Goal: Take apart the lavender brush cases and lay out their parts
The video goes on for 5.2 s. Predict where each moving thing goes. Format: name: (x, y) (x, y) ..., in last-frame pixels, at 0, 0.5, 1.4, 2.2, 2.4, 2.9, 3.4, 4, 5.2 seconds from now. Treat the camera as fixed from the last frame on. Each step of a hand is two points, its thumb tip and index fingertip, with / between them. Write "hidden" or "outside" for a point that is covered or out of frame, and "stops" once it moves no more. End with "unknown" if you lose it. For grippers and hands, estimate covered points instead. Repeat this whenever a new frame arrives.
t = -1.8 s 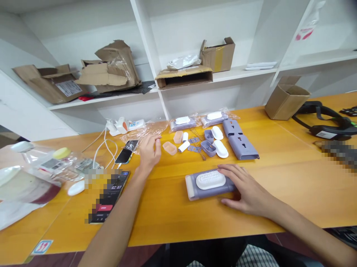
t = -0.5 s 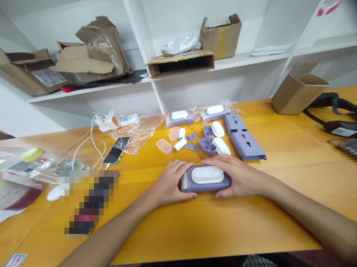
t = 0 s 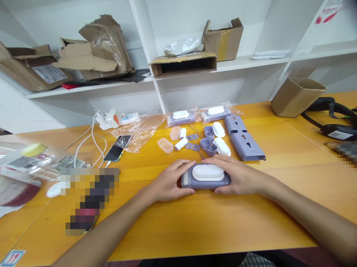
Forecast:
lavender case with white brush: (208, 177) (208, 178) (207, 177) (207, 177) (209, 175) (213, 172) stops
translucent pink cap: (186, 179) (186, 179) (185, 179) (184, 179) (181, 175) (168, 161) (164, 156) (161, 156) (158, 157)
left hand: (195, 193)/(199, 162) (195, 197)/(199, 164) (193, 197)/(199, 165) (192, 195)/(200, 165) (189, 191)/(192, 162) (172, 172)/(165, 168) (162, 165)/(160, 165) (166, 161)/(166, 160) (204, 190)/(206, 161)
right hand: (216, 191)/(201, 163) (217, 194)/(200, 166) (217, 194)/(206, 171) (218, 195)/(212, 173) (221, 191)/(215, 171) (223, 187)/(218, 167) (223, 187)/(217, 167) (222, 187)/(217, 167) (225, 187)/(214, 164)

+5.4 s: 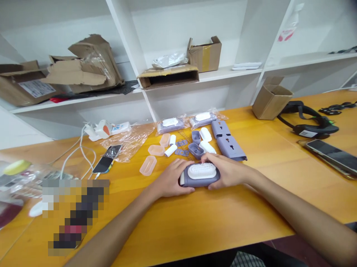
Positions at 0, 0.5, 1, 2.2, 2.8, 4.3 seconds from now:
left hand: (194, 192)/(196, 165) (187, 187)/(190, 165) (185, 188)/(188, 166) (182, 185)/(187, 169) stops
right hand: (211, 188)/(202, 166) (209, 188)/(194, 163) stops

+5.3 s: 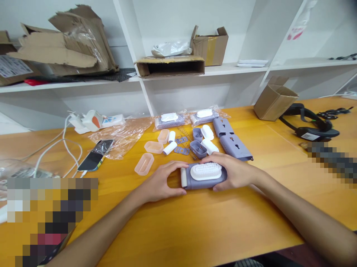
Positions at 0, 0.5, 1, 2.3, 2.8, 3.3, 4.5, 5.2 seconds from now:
left hand: (187, 194)/(188, 168) (183, 193)/(188, 170) (180, 192)/(189, 172) (184, 194)/(188, 171) (180, 193)/(184, 180) (175, 188)/(187, 182) (165, 171)/(171, 170) (165, 169)/(169, 169)

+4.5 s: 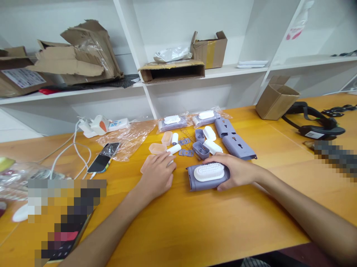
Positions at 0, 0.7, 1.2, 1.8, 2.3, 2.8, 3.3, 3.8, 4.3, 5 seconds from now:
left hand: (169, 171)/(175, 170) (169, 170)/(173, 169) (187, 187)/(199, 170) (186, 186)/(194, 167) (186, 187)/(197, 170) (188, 182)/(197, 171) (189, 185)/(196, 170) (182, 183)/(193, 167) (183, 180)/(187, 165) (183, 179)/(188, 164)
right hand: (219, 191)/(202, 164) (219, 191)/(202, 164) (220, 191)/(202, 164) (220, 191)/(203, 164) (220, 191)/(202, 164) (220, 192)/(203, 164) (221, 193)/(203, 165) (219, 192)/(202, 164) (222, 191)/(216, 155) (234, 195)/(230, 170)

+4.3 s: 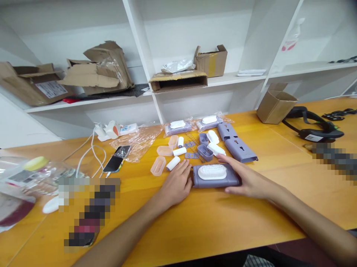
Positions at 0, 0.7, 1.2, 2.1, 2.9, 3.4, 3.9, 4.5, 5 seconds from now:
lavender end compartment: hidden (231, 175) (235, 176) (234, 171) (238, 164) (230, 170) (232, 174) (231, 173) (231, 170)
left hand: (189, 179)/(192, 165) (189, 179)/(194, 164) (194, 181)/(200, 166) (196, 180)/(207, 178) (204, 190)/(208, 176) (199, 180)/(186, 174) (201, 186)/(201, 173) (199, 183)/(202, 171) (194, 170)/(199, 167)
right hand: (225, 189)/(219, 156) (237, 194)/(233, 170) (235, 192)/(230, 165) (234, 181)/(231, 173) (230, 159)/(226, 158) (229, 171)/(223, 160) (231, 179)/(222, 163) (228, 176)/(220, 162) (227, 173)/(221, 161)

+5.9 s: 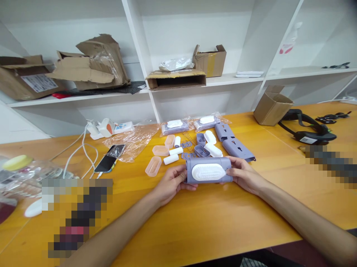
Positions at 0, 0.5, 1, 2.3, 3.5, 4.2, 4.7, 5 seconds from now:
lavender case with white brush: (209, 171) (210, 172) (209, 175) (196, 173) (211, 209) stops
lavender end compartment: (229, 170) (230, 171) (230, 175) (257, 148) (223, 173) (213, 175) stops
thin lavender insert: hidden hidden hidden (228, 162) (188, 164) (189, 153) stops
left hand: (192, 172)/(195, 170) (192, 173)/(196, 170) (193, 173)/(197, 170) (188, 174)/(186, 173) (184, 182)/(193, 188) (191, 185)/(197, 172) stops
right hand: (224, 172)/(217, 161) (225, 174)/(218, 162) (224, 178)/(219, 165) (261, 148)/(254, 140) (222, 169)/(219, 162) (220, 177)/(212, 162) stops

